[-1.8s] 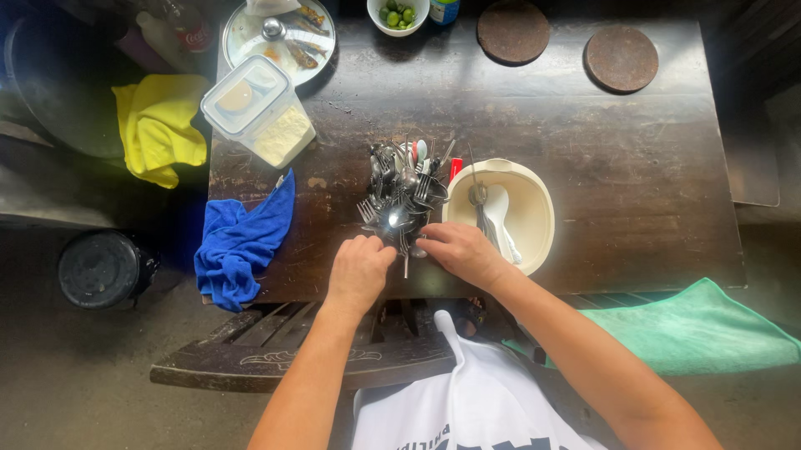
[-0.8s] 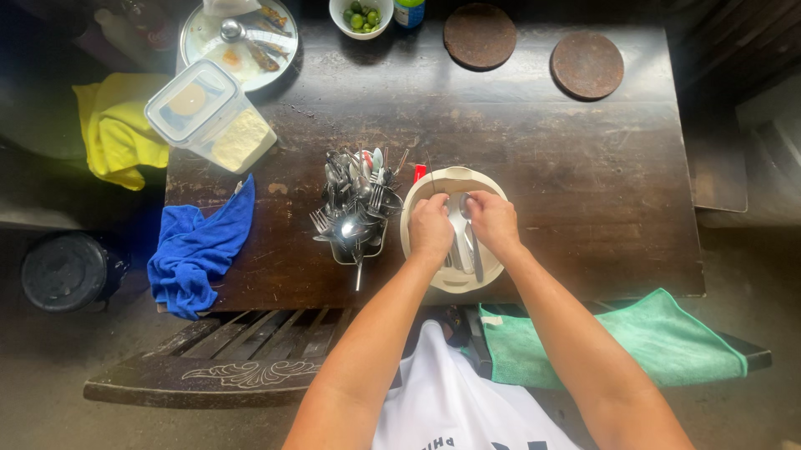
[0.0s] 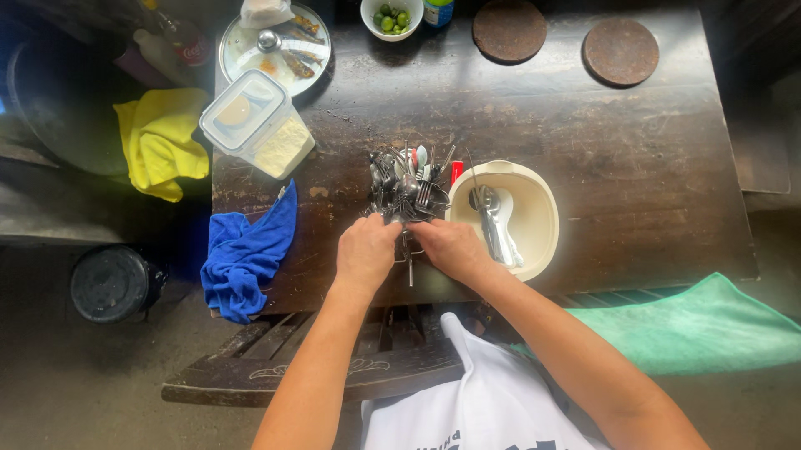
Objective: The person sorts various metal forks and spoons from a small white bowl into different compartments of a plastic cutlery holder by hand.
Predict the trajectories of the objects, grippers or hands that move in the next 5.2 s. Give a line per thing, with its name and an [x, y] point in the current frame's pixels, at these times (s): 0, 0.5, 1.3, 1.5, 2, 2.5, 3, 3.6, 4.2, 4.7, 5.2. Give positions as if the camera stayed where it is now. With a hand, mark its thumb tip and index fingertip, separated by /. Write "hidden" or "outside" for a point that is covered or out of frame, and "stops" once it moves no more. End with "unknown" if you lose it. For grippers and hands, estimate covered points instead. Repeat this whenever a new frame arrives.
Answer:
metal spoon: hidden [406, 221] [521, 206] [519, 224] hidden hidden hidden hidden hidden hidden hidden
metal spoon: hidden [384, 236] [506, 230] hidden hidden hidden hidden hidden hidden hidden hidden
metal spoon: hidden hidden hidden hidden hidden [463, 180] [528, 222] hidden hidden hidden hidden
metal fork: hidden hidden hidden hidden hidden hidden hidden hidden [452, 206] [480, 213] [554, 222]
left hand: [389, 235]/[395, 234] [375, 211]/[379, 199] [500, 188]/[506, 181] [495, 183]/[498, 178] [417, 223]/[416, 223] [450, 187]/[444, 180] [504, 187]/[500, 186] [467, 196]/[467, 186] [423, 208]/[418, 211] [443, 177]/[439, 170] [506, 192]/[504, 187]
right hand: [419, 235]/[410, 225] [432, 232]/[433, 223] [524, 180]/[519, 180] [513, 187]/[512, 182] [435, 225]/[435, 214] [476, 189]/[480, 177] [536, 184]/[538, 177] [492, 203]/[490, 197] [450, 217]/[457, 211] [521, 185]/[534, 188] [555, 177]/[568, 172]

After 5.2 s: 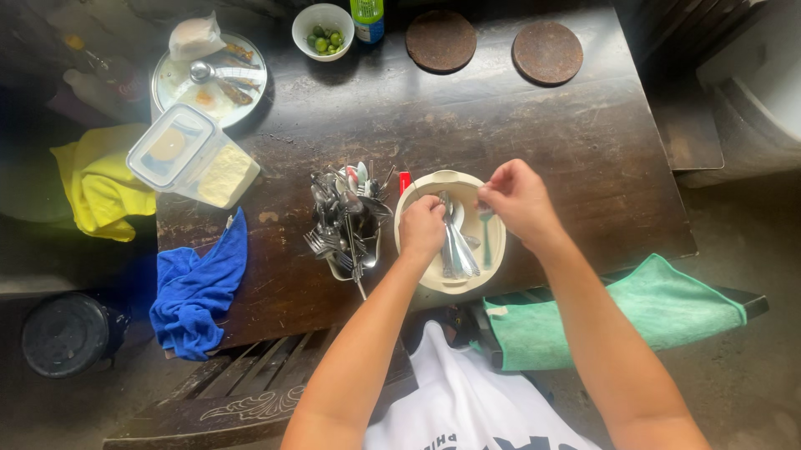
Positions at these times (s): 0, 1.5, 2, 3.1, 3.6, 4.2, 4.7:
metal spoon: hidden [464, 189] [466, 237] hidden hidden hidden hidden
metal spoon: hidden hidden hidden [420, 198] [452, 240] hidden hidden
metal spoon: hidden hidden hidden [459, 156] [471, 200] hidden hidden
left hand: [442, 206]/[440, 202] [435, 203]/[437, 193] [424, 199]/[423, 203] [405, 168]/[406, 144] [441, 197]/[447, 187] [321, 214]/[321, 209] [312, 241]/[312, 238]
right hand: [481, 188]/[491, 183] [476, 187]/[474, 191] [442, 202]/[454, 198] [482, 157]/[490, 153] [479, 188]/[481, 183] [402, 227]/[399, 208] [389, 218]/[389, 212]

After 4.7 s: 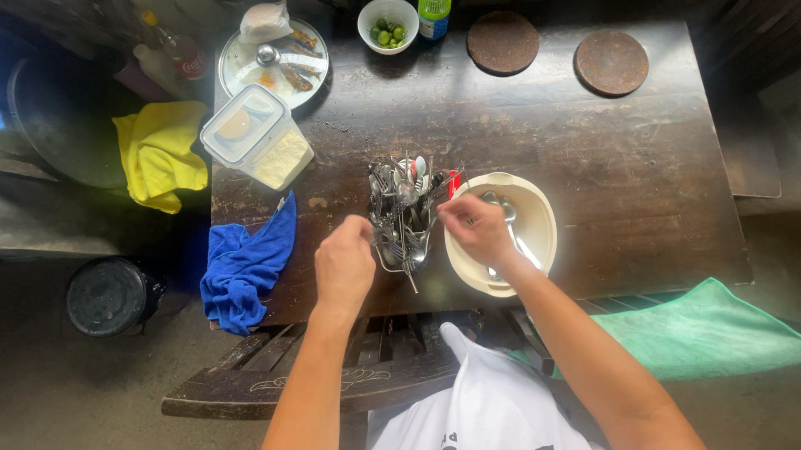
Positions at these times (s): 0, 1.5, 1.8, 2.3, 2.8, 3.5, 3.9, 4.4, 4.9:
metal fork: hidden hidden [386, 244] [509, 250] [510, 236] hidden hidden hidden hidden
metal fork: hidden hidden [416, 199] [533, 224] [526, 236] hidden hidden hidden hidden
metal fork: hidden hidden hidden hidden hidden [379, 225] [375, 230] [449, 276] [508, 228]
metal fork: hidden hidden hidden hidden hidden hidden [402, 227] [506, 193] [520, 224]
left hand: [367, 230]/[366, 227] [390, 223]/[384, 228] [363, 207]/[362, 206] [507, 197]/[507, 184] [508, 205]/[501, 171] [387, 229]/[372, 236] [376, 225]/[369, 232] [467, 201]/[451, 198] [500, 207]/[505, 194]
right hand: [442, 215]/[442, 210] [419, 209]/[414, 208] [428, 211]/[434, 205] [534, 187]/[538, 187] [521, 198]/[522, 179] [398, 225]/[404, 218] [398, 227]/[403, 219] [509, 184]/[520, 174] [521, 210]/[527, 184]

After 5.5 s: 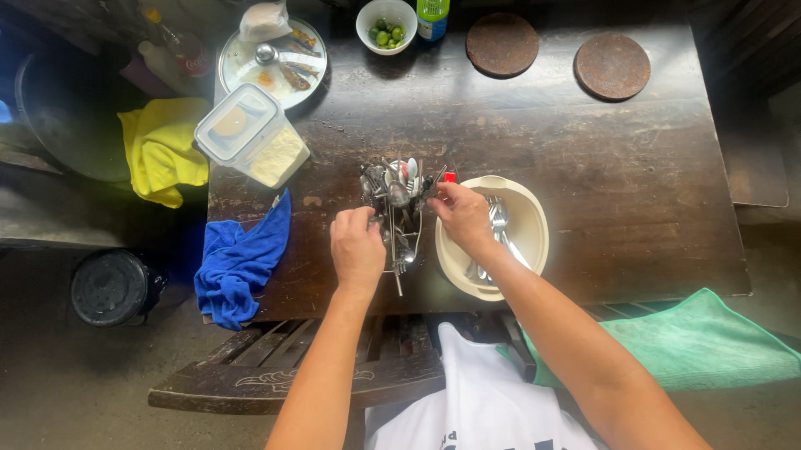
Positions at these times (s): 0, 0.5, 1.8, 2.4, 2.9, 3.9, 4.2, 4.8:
metal fork: [434, 191] [467, 237] hidden hidden hidden hidden hidden hidden
metal fork: hidden hidden hidden [439, 207] [506, 252] hidden hidden hidden
left hand: [376, 225]/[372, 212] [364, 206]/[360, 202] [377, 211]/[366, 204] [410, 202]/[396, 185] [365, 195]/[358, 187] [481, 208]/[477, 196] [362, 215]/[355, 220] [373, 209]/[371, 197]
right hand: [431, 203]/[438, 186] [451, 188]/[455, 182] [418, 233]/[417, 215] [448, 227]/[447, 219] [509, 226]/[511, 224] [494, 227]/[501, 208] [466, 235]/[471, 206] [417, 239]/[429, 210]

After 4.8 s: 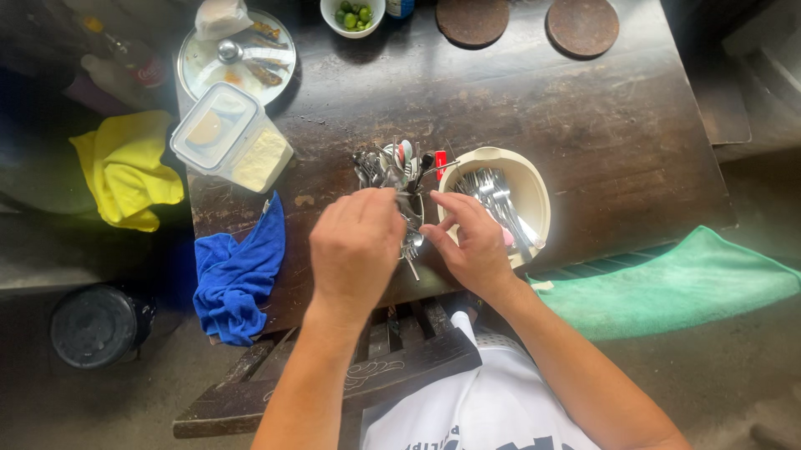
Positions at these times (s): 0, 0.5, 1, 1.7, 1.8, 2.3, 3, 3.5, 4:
metal fork: [413, 195] [479, 228] [468, 234] hidden hidden hidden hidden hidden hidden
long metal utensil: hidden hidden hidden hidden hidden hidden [465, 196] [503, 191] [509, 216]
left hand: [391, 205]/[388, 194] [349, 210]/[344, 208] [344, 193]/[342, 191] [464, 212]/[461, 207] [447, 200]/[444, 201] [361, 192]/[360, 182] [460, 165]/[450, 160] [415, 181]/[411, 182] [424, 179]/[413, 187]
right hand: [431, 230]/[439, 199] [481, 222]/[487, 220] [468, 222]/[474, 220] [480, 227]/[476, 210] [476, 231]/[471, 214] [469, 239]/[466, 226] [472, 222]/[472, 198] [509, 206]/[510, 204] [509, 213]/[513, 209]

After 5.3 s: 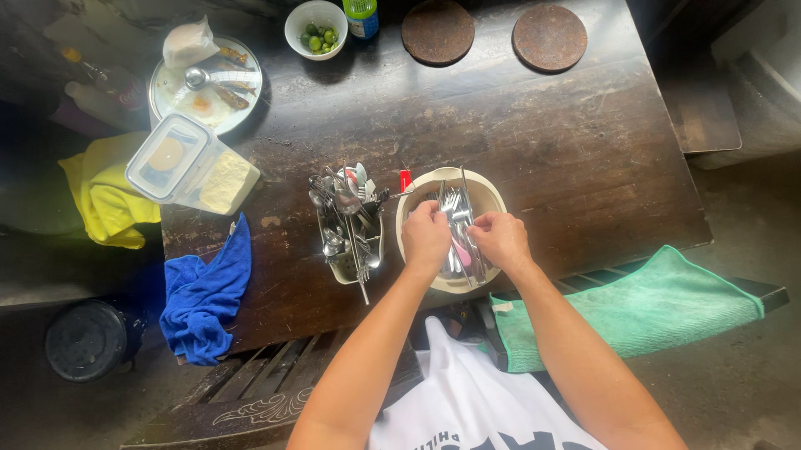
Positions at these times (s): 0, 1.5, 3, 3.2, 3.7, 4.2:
metal spoon: hidden hidden [421, 237] [457, 253] [454, 254] hidden
metal spoon: hidden hidden hidden hidden [313, 197] [345, 197]
left hand: [442, 211]/[439, 202] [333, 203]/[332, 207] [401, 213]/[389, 206] [311, 202]/[309, 198] [322, 209]/[318, 208] [331, 205]/[324, 202]
right hand: [470, 230]/[478, 224] [421, 231]/[425, 222] [437, 233]/[442, 226] [454, 231]/[460, 226] [436, 230]/[445, 220] [468, 226]/[470, 214]

